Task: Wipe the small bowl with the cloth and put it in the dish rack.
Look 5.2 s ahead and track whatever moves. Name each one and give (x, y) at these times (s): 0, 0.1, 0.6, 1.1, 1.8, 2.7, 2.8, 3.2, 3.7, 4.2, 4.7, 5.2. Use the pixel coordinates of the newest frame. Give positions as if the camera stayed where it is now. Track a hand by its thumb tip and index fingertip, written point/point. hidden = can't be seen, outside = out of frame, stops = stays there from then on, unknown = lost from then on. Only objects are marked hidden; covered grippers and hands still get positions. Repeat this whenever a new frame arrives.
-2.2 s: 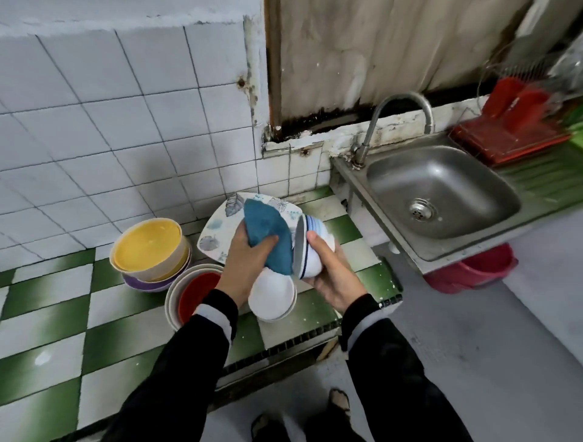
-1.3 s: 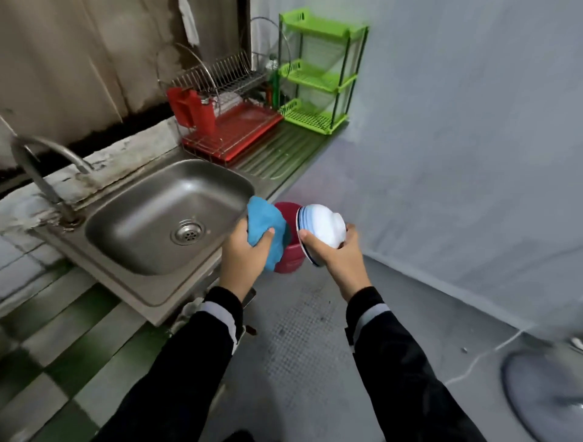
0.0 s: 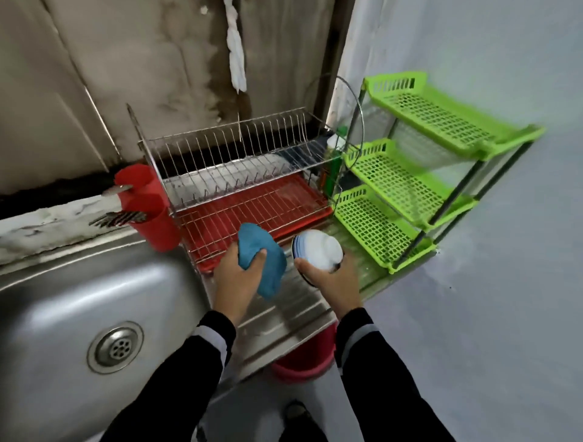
blue cloth: (261, 255) (267, 247) (271, 227) (259, 228) (206, 282) outside outside hidden hidden hidden hidden hidden
small white bowl with blue stripes: (317, 254) (318, 235) (304, 186) (300, 183) (306, 189) hidden hidden hidden hidden hidden hidden hidden
left hand: (261, 249)/(258, 250) (265, 239)/(262, 239) (266, 220)/(260, 218) (253, 221)/(245, 220) (209, 285)/(205, 279) outside outside unknown
right hand: (294, 260)/(325, 248) (298, 247)/(324, 232) (285, 203)/(307, 183) (280, 203)/(310, 177) (231, 268)/(237, 236) outside outside outside outside outside outside outside

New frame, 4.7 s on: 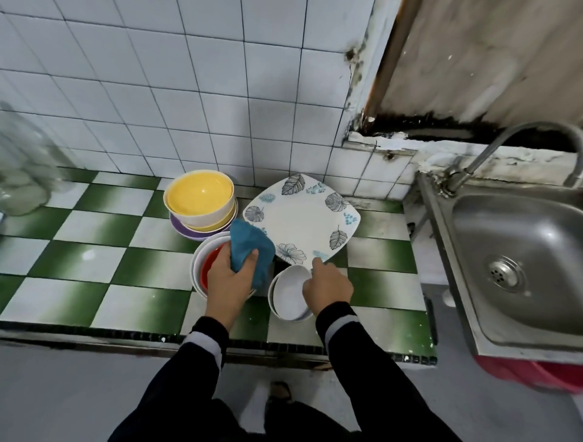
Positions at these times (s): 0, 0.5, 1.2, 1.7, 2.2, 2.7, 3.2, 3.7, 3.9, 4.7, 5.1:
blue cloth: (251, 248) (239, 250) (246, 260) (236, 258) (299, 269) (295, 261) (304, 275) (300, 272) (313, 283) (286, 256) (303, 270)
small white bowl with blue stripes: (293, 292) (295, 287) (304, 275) (304, 263) (306, 261) (308, 269) (307, 262) (310, 268) (311, 270) (306, 274) (300, 269)
left hand: (255, 248)/(253, 242) (241, 250)/(237, 239) (250, 256)/(243, 243) (240, 256)/(226, 242) (303, 292)/(304, 264) (300, 256)/(308, 251) (298, 301)/(305, 288) (314, 315)/(315, 269) (324, 317)/(319, 275) (301, 270)/(298, 254) (307, 289)/(313, 289)
right hand: (315, 274)/(317, 265) (316, 276)/(322, 273) (305, 292)/(322, 261) (304, 282)/(321, 258) (316, 265)/(302, 256) (315, 250)/(287, 253) (318, 249)/(294, 252) (320, 259)/(298, 255) (324, 260)/(300, 262) (313, 259)/(282, 261) (323, 258)/(291, 263)

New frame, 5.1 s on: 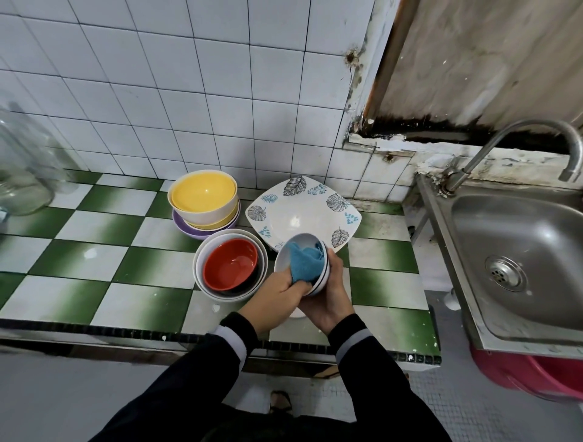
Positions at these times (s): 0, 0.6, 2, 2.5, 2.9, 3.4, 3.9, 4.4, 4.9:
blue cloth: (306, 261) (301, 251) (302, 254) (297, 258) (296, 266) (295, 276) (264, 266) (252, 237) (298, 231)
small white bowl with blue stripes: (302, 262) (315, 264) (315, 263) (315, 265) (309, 269) (313, 262) (303, 253) (321, 233) (313, 261)
left hand: (310, 279)/(317, 279) (316, 261)/(322, 248) (314, 260)/(322, 261) (302, 287)/(313, 265) (301, 275)/(312, 270) (313, 296)/(303, 284) (281, 256)/(286, 242) (266, 233)/(275, 242) (312, 239)/(318, 228)
right hand: (325, 251)/(294, 256) (321, 247)/(300, 245) (320, 246)/(304, 246) (314, 247)/(307, 250) (315, 248)/(298, 253) (331, 241)/(293, 259) (332, 260)/(318, 250) (335, 233)/(334, 228) (317, 246)/(307, 238)

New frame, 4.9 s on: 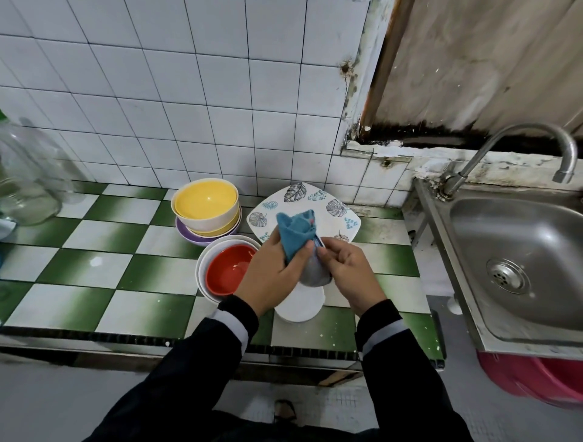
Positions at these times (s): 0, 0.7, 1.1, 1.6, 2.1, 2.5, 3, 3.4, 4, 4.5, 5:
blue cloth: (297, 234) (258, 244) (294, 243) (282, 233) (296, 245) (272, 245) (262, 243) (283, 254) (264, 243) (258, 240) (301, 254)
small white bowl with blue stripes: (312, 264) (301, 247) (317, 233) (310, 247) (309, 270) (309, 265) (304, 246) (308, 241) (295, 269) (303, 272) (312, 271)
left hand: (310, 242)/(316, 232) (268, 238)/(271, 231) (316, 259)/(303, 222) (292, 228)/(297, 224) (310, 255)/(314, 236) (279, 233)/(288, 238) (279, 242)/(274, 227) (301, 270)/(291, 232) (273, 250)/(272, 244) (276, 244)/(269, 231) (293, 278)/(303, 248)
right hand: (316, 249)/(306, 242) (320, 242)/(325, 241) (315, 237)/(315, 236) (319, 244)/(321, 244) (309, 257)/(297, 253) (332, 245)/(323, 244) (324, 243)/(322, 238) (313, 241)/(306, 235) (333, 245)/(333, 253) (327, 243)/(282, 265) (328, 248)/(290, 256)

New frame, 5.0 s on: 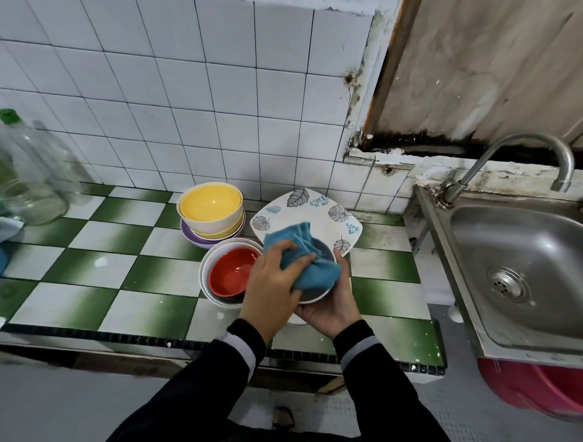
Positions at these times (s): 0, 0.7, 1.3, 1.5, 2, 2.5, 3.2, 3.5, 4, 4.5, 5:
blue cloth: (304, 256) (309, 267) (293, 257) (274, 254) (295, 269) (302, 255) (303, 260) (311, 272) (280, 244) (307, 260) (310, 266)
small white bowl with blue stripes: (314, 273) (316, 259) (300, 273) (311, 266) (306, 270) (314, 268) (304, 268) (306, 264) (314, 263) (306, 271) (312, 265)
left hand: (295, 279)/(306, 250) (320, 292)/(316, 282) (280, 239)/(293, 245) (270, 243)/(265, 244) (288, 294)/(303, 271) (300, 248)/(306, 239) (307, 276)/(311, 257) (315, 287)/(317, 279) (280, 239)/(284, 231) (304, 281)/(311, 263) (317, 275)/(318, 277)
right hand: (330, 250)/(293, 258) (341, 246)/(303, 255) (319, 252)/(289, 256) (333, 248)/(302, 250) (320, 252)/(291, 259) (336, 244)/(303, 243) (319, 251)/(290, 254) (325, 249)/(297, 256) (338, 246)/(305, 250) (318, 251)/(291, 254) (333, 248)/(300, 254)

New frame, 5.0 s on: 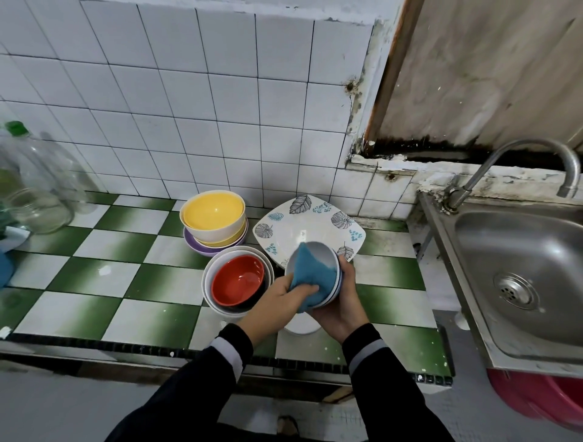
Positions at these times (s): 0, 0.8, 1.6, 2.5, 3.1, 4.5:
blue cloth: (312, 275) (312, 288) (267, 279) (305, 241) (255, 257) (308, 278)
small white bowl with blue stripes: (314, 273) (315, 275) (313, 268) (315, 280) (303, 258) (357, 290)
left hand: (319, 285)/(321, 287) (322, 310)/(314, 305) (281, 262)/(279, 254) (311, 256)/(315, 244) (270, 254)/(270, 249) (319, 262)/(327, 261)
right hand: (336, 257)/(303, 262) (337, 255)/(306, 263) (346, 272)/(333, 258) (315, 267)/(306, 262) (319, 255)/(321, 253) (387, 308)/(395, 283)

